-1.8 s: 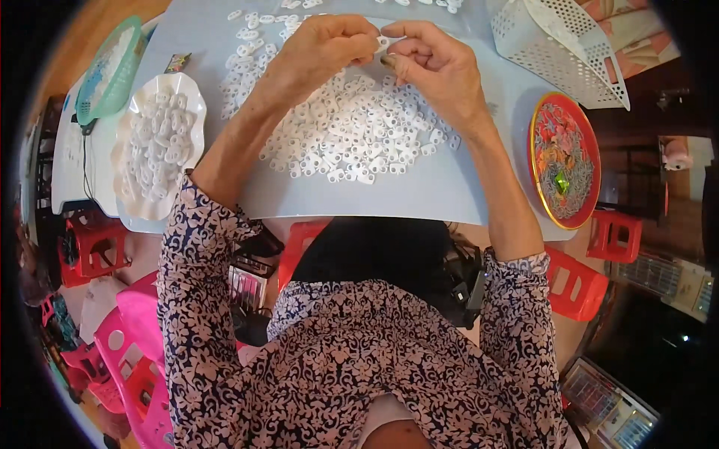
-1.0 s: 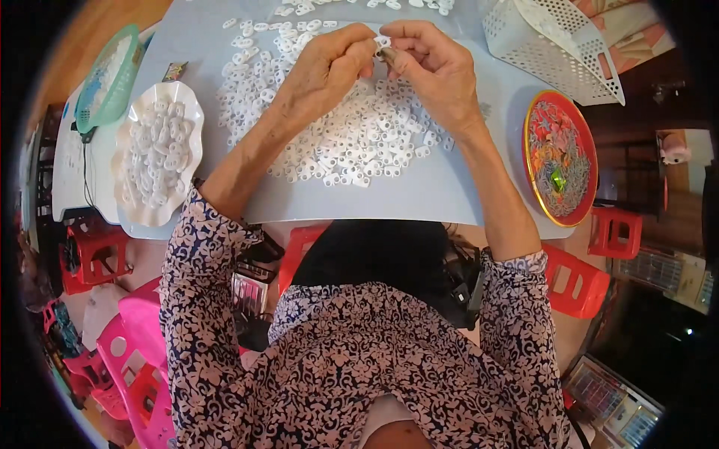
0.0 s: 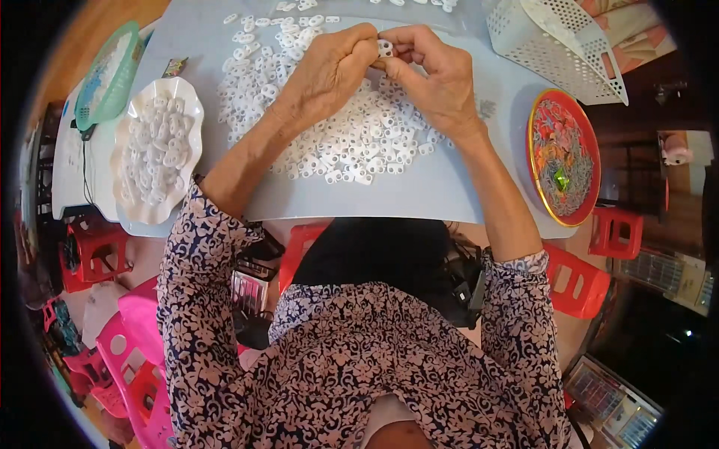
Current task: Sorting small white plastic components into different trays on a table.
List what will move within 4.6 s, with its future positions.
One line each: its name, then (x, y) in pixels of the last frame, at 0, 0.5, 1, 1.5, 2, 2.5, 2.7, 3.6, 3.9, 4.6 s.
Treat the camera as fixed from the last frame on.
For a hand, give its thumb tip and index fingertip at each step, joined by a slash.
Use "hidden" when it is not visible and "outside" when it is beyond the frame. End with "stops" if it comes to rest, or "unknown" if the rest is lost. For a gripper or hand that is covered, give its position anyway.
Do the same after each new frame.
left hand: (370, 43)/(365, 59) (374, 43)/(366, 59) (370, 46)/(363, 64) (372, 44)/(365, 63) (381, 50)/(373, 61) (338, 15)/(345, 27) (327, 6)/(338, 19) (351, 18)/(355, 30) (369, 37)/(370, 47) (368, 39)/(373, 49)
right hand: (380, 65)/(386, 40) (380, 63)/(392, 46) (378, 65)/(388, 50) (389, 49)/(385, 45) (397, 43)/(390, 42) (556, 7)/outside (518, 16)/(517, 10) (382, 53)/(380, 49) (397, 26)/(390, 31) (382, 31)/(380, 35)

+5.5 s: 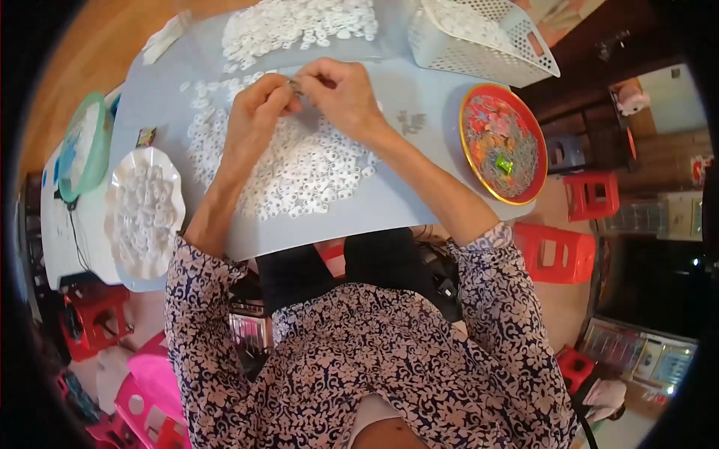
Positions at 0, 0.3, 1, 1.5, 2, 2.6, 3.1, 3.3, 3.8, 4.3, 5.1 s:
small white plastic clip half: (294, 85) (304, 87) (307, 96) (313, 97) stops
left hand: (295, 88)/(304, 94) (294, 90)/(304, 95) (298, 97)/(306, 101) (296, 100)/(302, 103) (301, 98)/(307, 107) stops
right hand: (307, 79)/(305, 82) (333, 79)/(333, 81) (414, 108)/(412, 106) (397, 101)/(400, 100) (323, 84)/(320, 82) (321, 88)/(319, 72) (322, 83)/(321, 66) (321, 85)/(320, 66) (320, 89)/(317, 79) (317, 85)/(322, 99) (319, 83)/(320, 96)

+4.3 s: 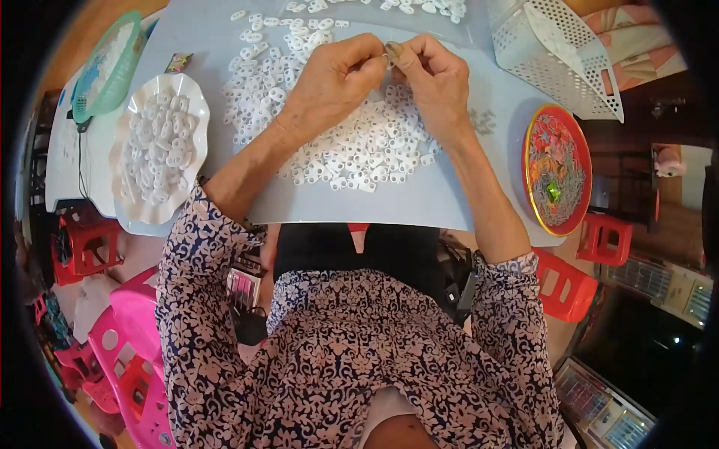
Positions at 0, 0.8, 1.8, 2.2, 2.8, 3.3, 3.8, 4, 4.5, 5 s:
small white plastic clip half: (389, 61) (386, 56) (407, 47) (393, 51) (401, 47) (415, 38) (414, 41) (404, 44) (407, 44) (395, 55)
small white plastic clip half: hidden hidden hidden hidden (362, 52) hidden hidden hidden hidden (399, 37)
left hand: (379, 60)/(378, 72) (377, 57)/(376, 67) (340, 17)/(342, 19) (335, 48)/(334, 46) (352, 47)/(352, 44) (403, 85)/(398, 83) (388, 88)/(384, 85) (373, 79)/(369, 78) (370, 59)/(369, 60) (392, 31)/(389, 48)
right hand: (394, 46)/(394, 62) (396, 44)/(391, 59) (416, 38)/(405, 44) (402, 45)/(394, 47) (407, 47)/(398, 38) (427, 34)/(419, 26) (427, 37)/(420, 27) (417, 43)/(411, 33) (419, 42)/(411, 34) (406, 48)/(402, 35)

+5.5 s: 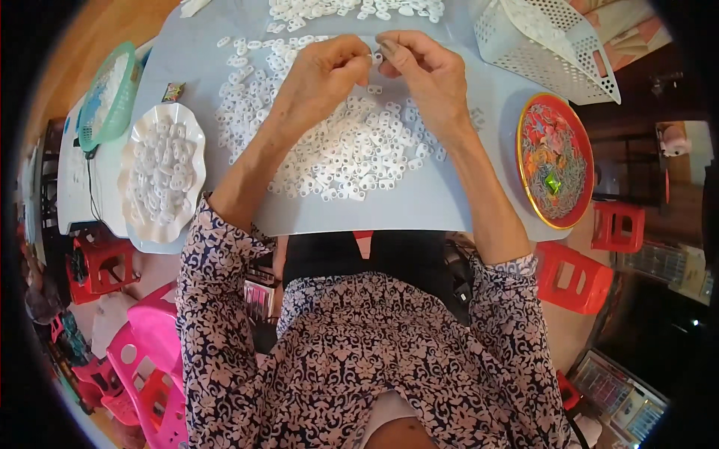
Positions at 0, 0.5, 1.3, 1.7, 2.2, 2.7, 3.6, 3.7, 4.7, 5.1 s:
small white plastic clip half: (379, 56) (379, 57) (381, 59) (373, 60) (376, 54) (374, 58) (367, 67) (366, 68) (369, 59) (366, 60)
left hand: (366, 57)/(369, 69) (372, 64)/(373, 77) (315, 41)/(318, 38) (329, 49)/(325, 42) (349, 53)/(361, 60) (362, 55)/(372, 65) (344, 52)/(351, 69) (343, 53)/(349, 70) (355, 48)/(356, 71) (356, 46)/(353, 71)
right hand: (388, 51)/(383, 43) (387, 50)/(382, 53) (387, 49)/(380, 51) (380, 56)/(375, 52) (387, 52)/(380, 41) (384, 54)/(374, 45) (381, 64)/(372, 48) (380, 64)/(372, 48) (380, 58)/(375, 44) (378, 57)/(374, 42)

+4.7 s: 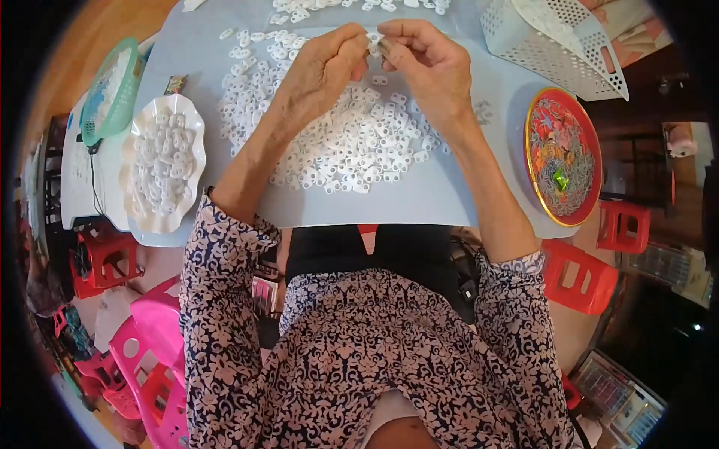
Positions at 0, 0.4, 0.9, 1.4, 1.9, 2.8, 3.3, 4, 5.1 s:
right hand: (386, 49)/(381, 34) (384, 48)/(380, 33) (367, 67)/(370, 36) (370, 71)/(369, 46) (376, 59)/(369, 34) (374, 64)/(365, 39) (370, 65)/(368, 40) stops

